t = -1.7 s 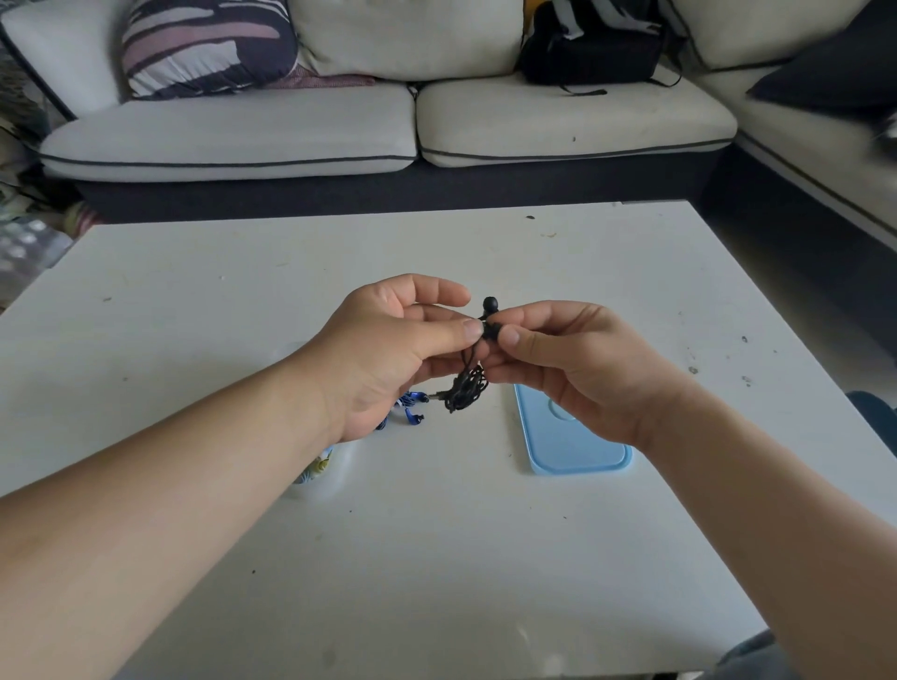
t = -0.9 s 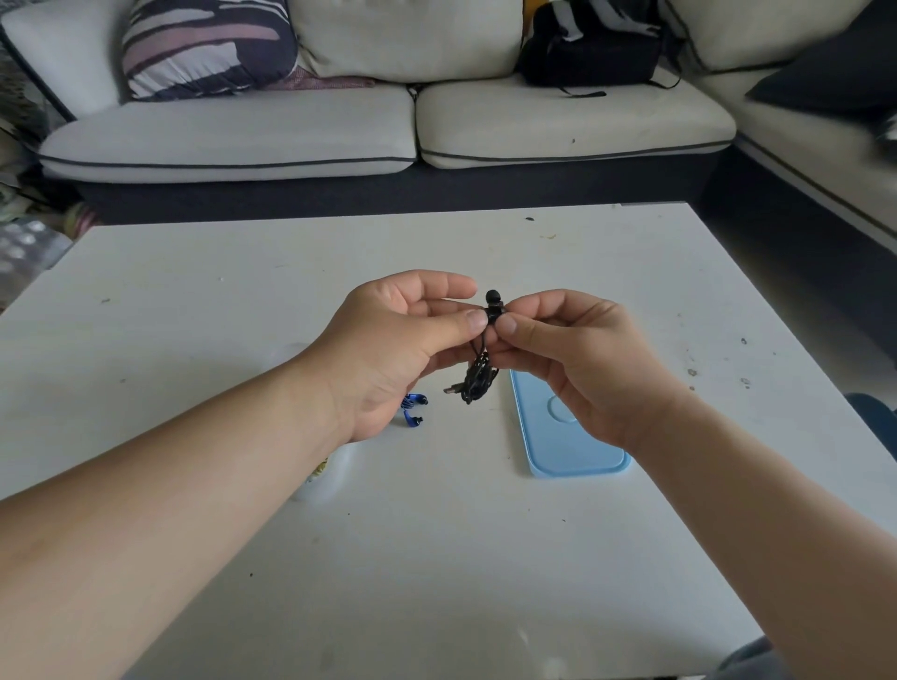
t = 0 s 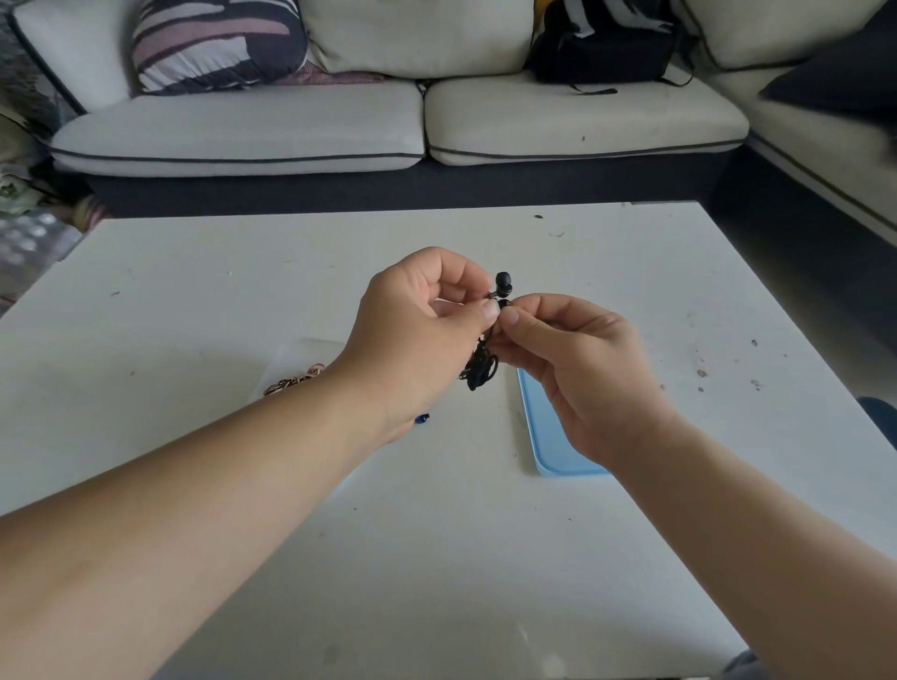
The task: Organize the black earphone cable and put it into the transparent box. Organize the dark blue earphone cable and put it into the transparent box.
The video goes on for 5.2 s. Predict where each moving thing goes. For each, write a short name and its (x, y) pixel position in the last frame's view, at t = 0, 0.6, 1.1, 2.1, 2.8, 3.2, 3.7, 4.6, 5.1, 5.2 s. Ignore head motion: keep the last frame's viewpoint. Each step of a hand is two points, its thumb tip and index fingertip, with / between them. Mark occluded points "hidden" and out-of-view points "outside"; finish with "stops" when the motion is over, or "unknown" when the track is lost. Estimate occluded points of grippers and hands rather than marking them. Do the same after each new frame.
black earphones: (484, 356) (491, 353) (488, 369) (483, 372) (321, 388) (323, 426) (322, 433) hidden hidden hidden
dark blue earphones: (421, 418) (421, 418) (421, 418) (421, 418) (421, 418) (421, 418) (421, 418) (402, 425) (472, 401) (475, 403)
left hand: (490, 306)/(489, 289) (488, 314)/(488, 292) (488, 327)/(484, 296) (482, 333)/(476, 304) (319, 341)/(331, 326) (292, 414)/(317, 404) (285, 423)/(300, 433) (410, 410)/(425, 411) (506, 374)/(515, 368) (507, 373)/(528, 369)
right hand: (509, 323)/(503, 324) (517, 316)/(511, 325) (515, 335)/(510, 332) (519, 336)/(514, 328) (394, 383)/(389, 390) (353, 401)/(350, 410) (370, 406)/(365, 420) (507, 409)/(509, 425) (535, 377)/(522, 373) (540, 368)/(529, 372)

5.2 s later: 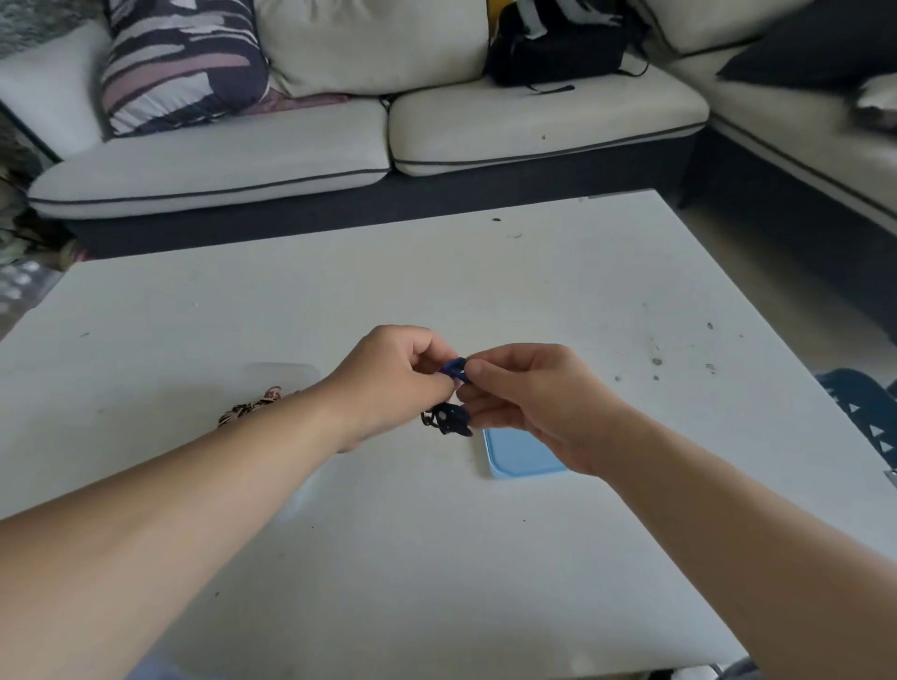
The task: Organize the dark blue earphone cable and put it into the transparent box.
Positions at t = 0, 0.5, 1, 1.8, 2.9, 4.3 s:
dark blue earphones: (448, 409) (460, 410) (450, 388) (449, 404) (452, 410) (447, 392)
small white ear tip: hidden hidden hidden hidden (496, 341) (450, 327)
left hand: (444, 380)/(462, 375) (456, 360)/(466, 348) (452, 339)/(458, 329) (466, 336)/(472, 336) (458, 348)/(466, 335) (426, 322)/(439, 314)
right hand: (472, 372)/(464, 377) (477, 372)/(472, 367) (477, 360)/(470, 355) (483, 344)/(484, 355) (498, 350)/(502, 348) (451, 335)/(445, 341)

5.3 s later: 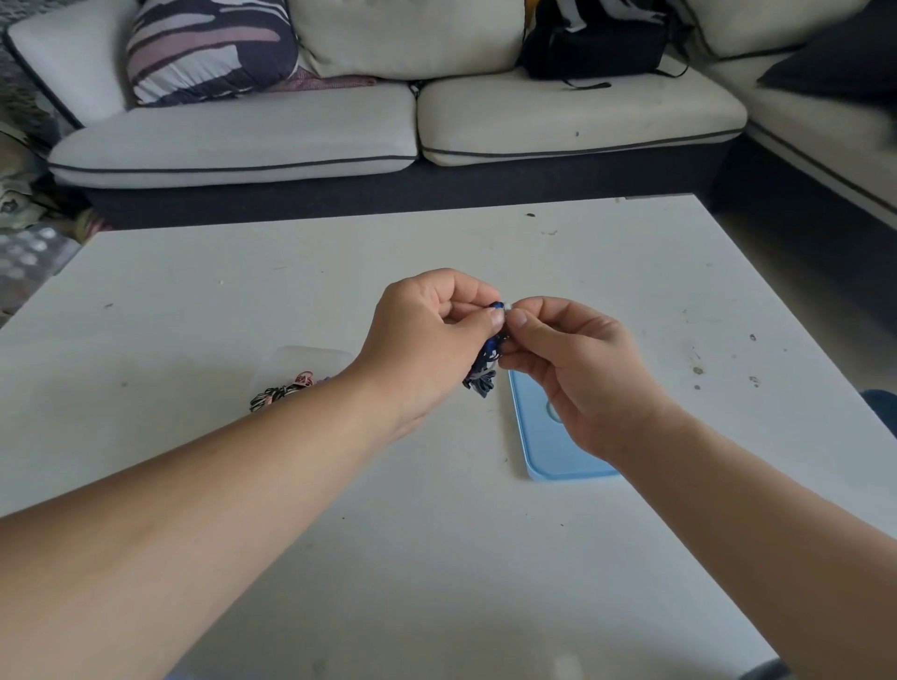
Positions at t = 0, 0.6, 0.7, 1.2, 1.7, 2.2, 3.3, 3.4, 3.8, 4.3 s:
dark blue earphones: (484, 362) (482, 368) (480, 368) (486, 372) (486, 382) (486, 386) (501, 400) (506, 397) (526, 397) (519, 388)
left hand: (494, 312)/(497, 302) (494, 317)/(497, 307) (493, 315)/(496, 305) (494, 317)/(500, 304) (495, 327)/(504, 309) (494, 330)/(505, 314) (507, 341)/(521, 342) (514, 348)/(519, 343) (529, 350)/(532, 346) (513, 340)/(513, 334)
right hand: (512, 325)/(507, 324) (511, 325)/(501, 331) (511, 326)/(503, 330) (516, 322)/(511, 325) (514, 331)/(502, 330) (517, 332)/(504, 340) (522, 361)/(523, 352) (527, 358)/(529, 349) (596, 348)/(587, 341) (576, 369)/(569, 377)

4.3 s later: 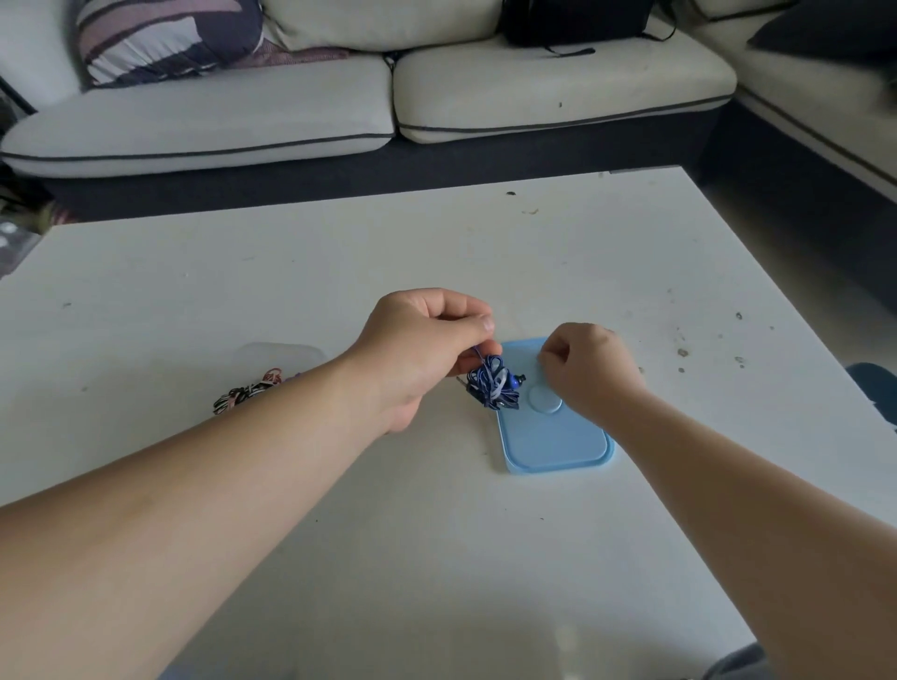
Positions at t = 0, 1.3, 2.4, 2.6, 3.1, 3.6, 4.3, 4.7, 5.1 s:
dark blue earphones: (492, 381) (423, 390) (438, 394) (420, 390) (427, 390) (433, 382) (443, 388) (445, 384) (440, 381)
small white ear tip: hidden hidden (445, 316) (449, 312) (450, 309) hidden hidden hidden (442, 293)
left hand: (484, 330)/(485, 324) (424, 346)/(437, 348) (423, 316)/(435, 305) (422, 315)/(436, 308) (420, 316)/(433, 307) (425, 310)/(441, 307) (430, 299)/(442, 294) (431, 301)/(441, 296) (424, 303)/(430, 293)
right hand: (556, 355)/(549, 365) (438, 343)/(421, 343) (447, 339)/(447, 322) (452, 332)/(452, 315) (461, 323)/(451, 308) (457, 314)/(446, 317) stops

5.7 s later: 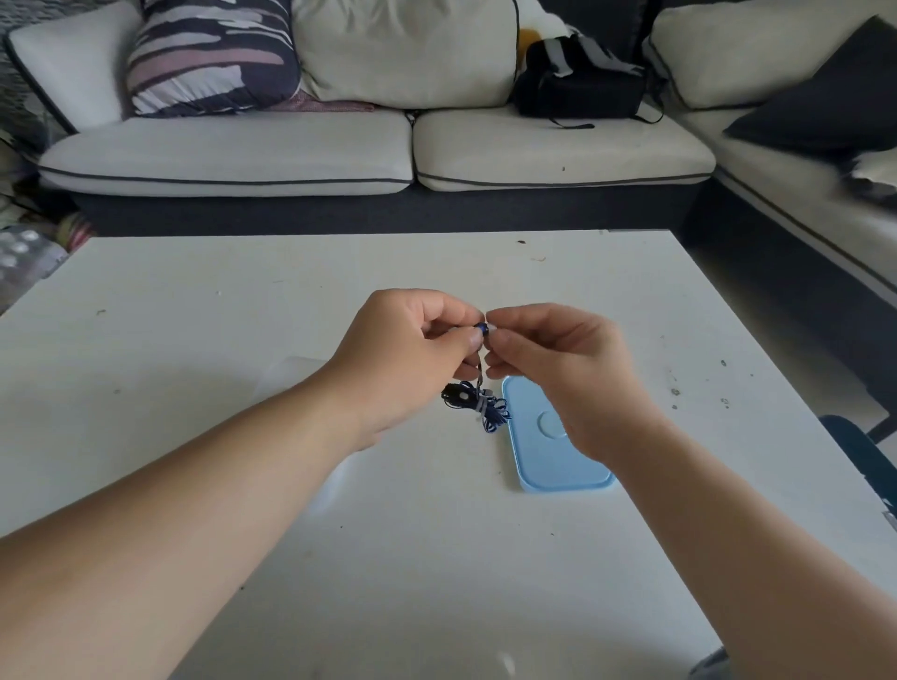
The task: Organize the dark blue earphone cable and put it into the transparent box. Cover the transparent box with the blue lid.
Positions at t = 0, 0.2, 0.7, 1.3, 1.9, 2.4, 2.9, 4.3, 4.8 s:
dark blue earphones: (478, 400) (476, 421) (461, 423) (366, 412) (311, 418) (363, 427) hidden hidden hidden
transparent plastic box: (308, 423) (308, 423) (308, 423) (308, 423) (221, 465) (334, 451) (386, 413) (362, 473) (362, 473)
blue lid: (554, 432) (554, 432) (554, 432) (554, 432) (554, 432) (554, 432) (535, 441) (394, 395) (385, 395)
small white ear tip: (491, 328) (488, 342) (475, 349) (367, 339) hidden hidden hidden hidden hidden
left hand: (466, 336)/(481, 329) (467, 346)/(483, 345) (454, 356)/(466, 353) (345, 348)/(361, 335) (310, 412)/(328, 374) (363, 440)/(366, 430) (430, 470)/(412, 441) (398, 406)/(391, 395) (391, 425)/(337, 391)
right hand: (498, 342)/(493, 321) (498, 353)/(487, 342) (492, 352)/(481, 344) (428, 388)/(419, 392) (342, 448)/(332, 414) (424, 423)/(402, 393) (514, 394)/(499, 375) (457, 375)/(455, 394) (430, 373)/(434, 365)

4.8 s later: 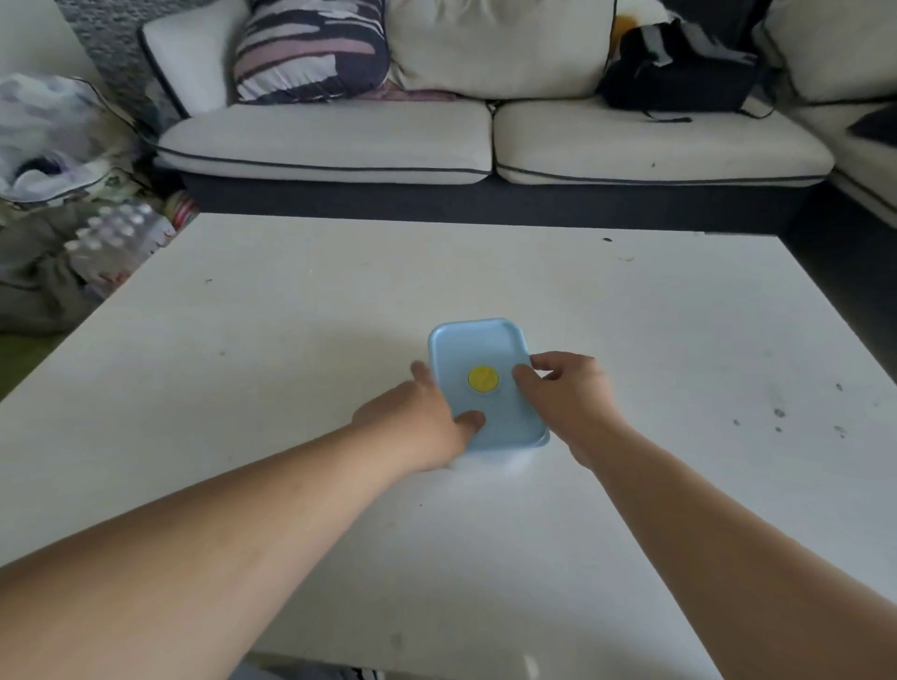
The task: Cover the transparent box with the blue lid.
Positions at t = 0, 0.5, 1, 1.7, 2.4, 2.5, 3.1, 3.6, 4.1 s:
dark blue earphones: hidden hidden hidden hidden (490, 406) (490, 406) (497, 428) (481, 443) hidden
blue lid: (485, 383) (488, 388) (488, 393) (487, 390) (559, 343) (560, 340) (539, 349) (505, 369) (487, 388)
left hand: (479, 413)/(423, 375) (484, 411)/(478, 357) (492, 430)/(479, 361) (490, 415)/(473, 390) (461, 407)/(496, 373) (463, 404)/(500, 375) (470, 440)/(479, 435) (406, 376)/(433, 372) (501, 431)/(476, 378)
right hand: (518, 366)/(520, 358) (515, 370)/(522, 365) (523, 375)/(525, 381) (529, 375)/(526, 384) (591, 376)/(584, 366) (593, 372)/(587, 362) (583, 372)/(575, 366) (554, 358)/(550, 372) (526, 368)/(534, 369)

